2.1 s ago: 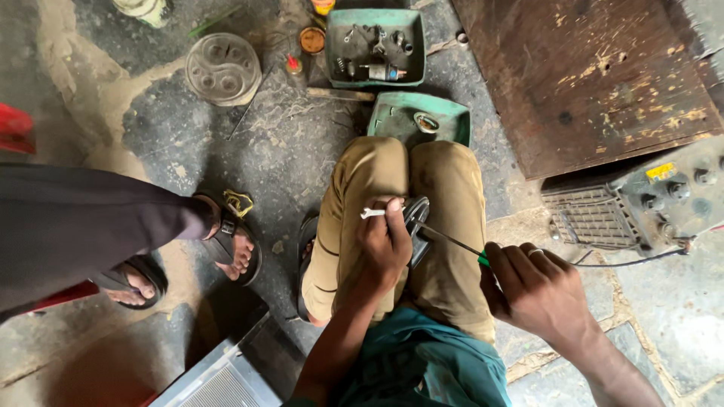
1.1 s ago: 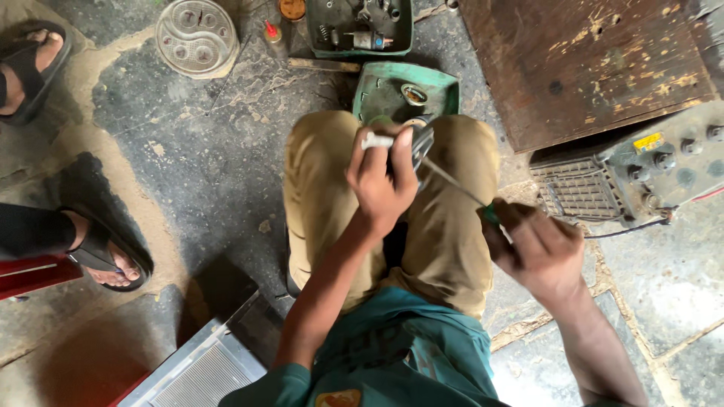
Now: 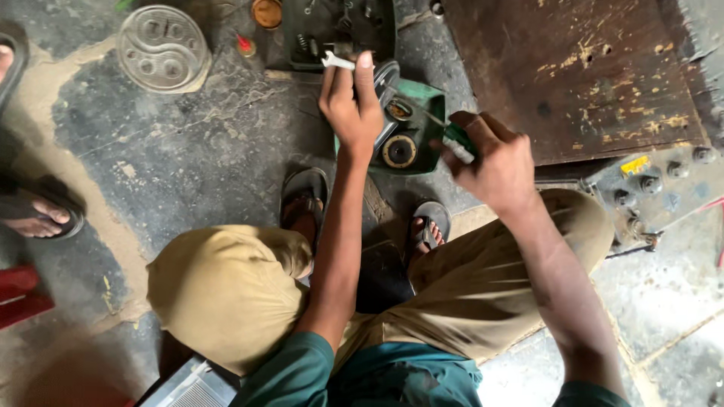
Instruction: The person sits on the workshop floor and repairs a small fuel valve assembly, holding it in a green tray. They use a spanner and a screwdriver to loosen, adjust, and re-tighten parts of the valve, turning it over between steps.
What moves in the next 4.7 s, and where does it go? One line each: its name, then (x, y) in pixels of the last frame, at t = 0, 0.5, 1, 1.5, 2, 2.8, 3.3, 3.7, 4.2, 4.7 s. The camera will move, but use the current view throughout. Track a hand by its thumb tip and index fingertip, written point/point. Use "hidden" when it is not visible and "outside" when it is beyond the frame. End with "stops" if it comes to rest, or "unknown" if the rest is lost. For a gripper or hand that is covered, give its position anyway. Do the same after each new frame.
small silver spanner: (343, 63) (341, 81) (344, 80) (344, 78) (348, 78) (347, 80) (349, 84) (350, 82) (342, 85) (348, 85)
green-handled screwdriver: (447, 128) (432, 135) (434, 133) (432, 138) (436, 138) (431, 139) (435, 142) (434, 141) stops
round black valve assembly: (381, 96) (374, 110) stops
left hand: (364, 59)/(363, 56) (359, 76)/(360, 76) (362, 77)/(363, 76) (363, 76)/(362, 76) (366, 77)/(364, 76) (366, 76)/(364, 79) (368, 78)/(364, 83) (369, 76)/(363, 84) (367, 72)/(355, 81) (375, 70)/(364, 80)
right hand: (445, 144)/(454, 122) (439, 153)/(442, 131) (442, 151)/(443, 129) (433, 151)/(441, 137) (430, 153)/(444, 138) (434, 156)/(438, 137) (441, 157)/(440, 138) (436, 155)/(438, 145) (432, 154)/(434, 128) (436, 152)/(434, 137)

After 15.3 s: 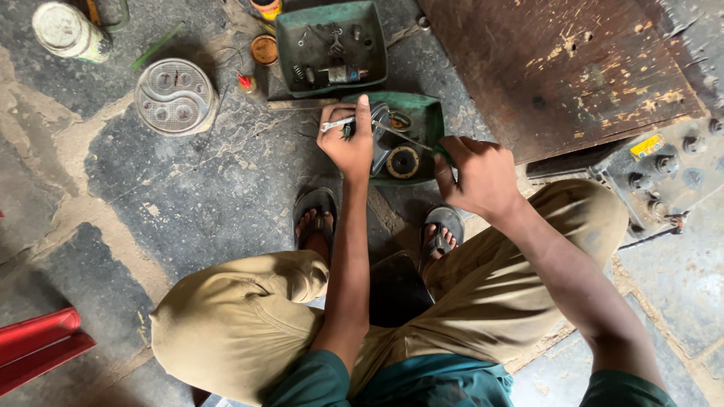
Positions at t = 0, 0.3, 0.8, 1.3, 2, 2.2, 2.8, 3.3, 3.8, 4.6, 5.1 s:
small silver spanner: (340, 122) (340, 124) (343, 122) (343, 121) (353, 121) (370, 140) (375, 139) (356, 120) (326, 119) (329, 119) (361, 90)
green-handled screwdriver: (434, 150) (432, 148) (435, 149) (435, 150) (449, 133) (446, 124) (429, 126) (429, 118) (454, 109) (438, 120) (443, 120)
round black valve assembly: (374, 132) (374, 130) (376, 131) (377, 133) (394, 140) (397, 132) (405, 138) (406, 140) (388, 141) (403, 134) (414, 135)
left hand: (364, 98)/(360, 112) (362, 99)/(360, 111) (366, 99)/(363, 112) (367, 98)/(363, 114) (376, 99)/(370, 92) (387, 107)/(385, 116) (388, 121)/(391, 119) (375, 112)/(381, 115) (337, 109)/(347, 106) (326, 113)/(352, 106) (386, 102)/(383, 90)
right hand: (437, 161)/(442, 146) (436, 165)/(437, 140) (432, 161)/(440, 141) (437, 160)/(445, 145) (448, 146)/(458, 129) (446, 141)/(452, 127) (413, 140)/(412, 129) (413, 140)/(413, 127) (435, 130)/(432, 125) (407, 143)/(410, 113) (423, 151)/(423, 116)

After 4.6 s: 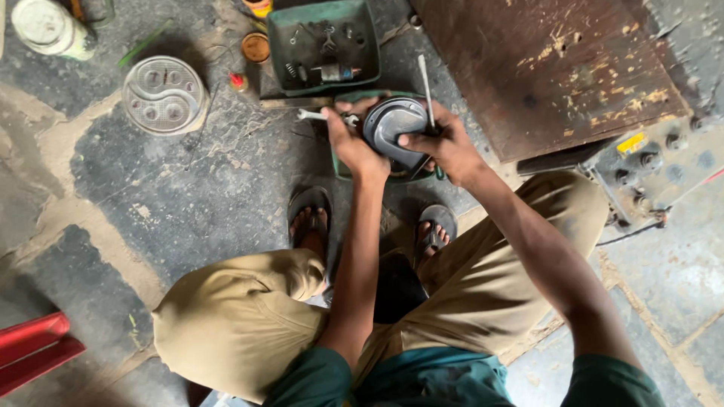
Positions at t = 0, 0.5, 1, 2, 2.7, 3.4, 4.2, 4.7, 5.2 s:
small silver spanner: (324, 116) (355, 88) (379, 98) (377, 105) (388, 107) (388, 79) (371, 96) (368, 104) (361, 106)
green-handled screwdriver: (431, 118) (437, 118) (447, 112) (464, 106) (458, 116) (471, 107) (421, 161) (422, 166) (417, 172)
round black valve assembly: (397, 131) (408, 133) (417, 130) (424, 130) (429, 135) (417, 130) (387, 118) (385, 118) (383, 124)
left hand: (320, 111)/(346, 104) (380, 99)/(377, 87) (395, 102)/(401, 100) (386, 102)/(410, 109) (409, 111)/(408, 112) (425, 127)/(405, 107) (401, 117)/(379, 112) (398, 119)/(379, 112) (373, 113)/(370, 117)
right hand: (401, 140)/(404, 111) (417, 148)/(417, 114) (425, 144)/(425, 113) (433, 141)/(437, 110) (433, 146)/(435, 113) (460, 133)/(457, 106) (420, 179)/(417, 148) (426, 173)/(405, 161) (421, 172)/(398, 171)

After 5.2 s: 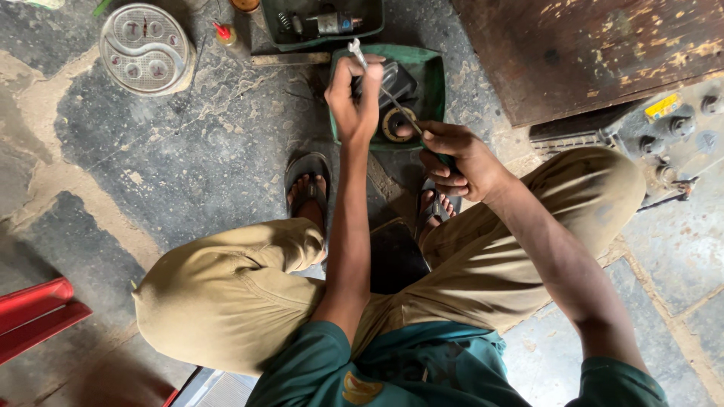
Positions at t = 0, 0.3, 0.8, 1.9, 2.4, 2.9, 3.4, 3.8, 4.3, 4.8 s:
small silver spanner: (362, 59) (348, 61) (330, 76) (320, 86) (306, 71) (320, 61) (317, 74) (328, 72) (324, 88) (317, 91)
green-handled screwdriver: (422, 135) (416, 135) (406, 138) (398, 132) (398, 132) (402, 135) (402, 142) (409, 140) (400, 142) (391, 138)
round black valve assembly: (386, 80) (381, 81) (372, 83) (365, 88) (359, 86) (367, 82) (370, 83) (373, 93) (368, 104) (364, 108)
left hand: (375, 67)/(371, 72) (357, 65)/(361, 77) (345, 71)/(353, 70) (336, 73)/(345, 71) (324, 68)/(336, 63) (339, 69)/(343, 79) (334, 73)/(348, 66) (343, 70)/(355, 75) (340, 77)/(356, 81) (332, 77)/(344, 80)
right hand: (427, 135)/(402, 134) (419, 137)/(401, 145) (403, 153)/(394, 127) (412, 150)/(402, 117) (405, 151)/(393, 120) (413, 133)/(394, 138) (407, 136)/(388, 140) (408, 133)/(394, 142) (398, 151)/(395, 141) (392, 153)/(393, 134)

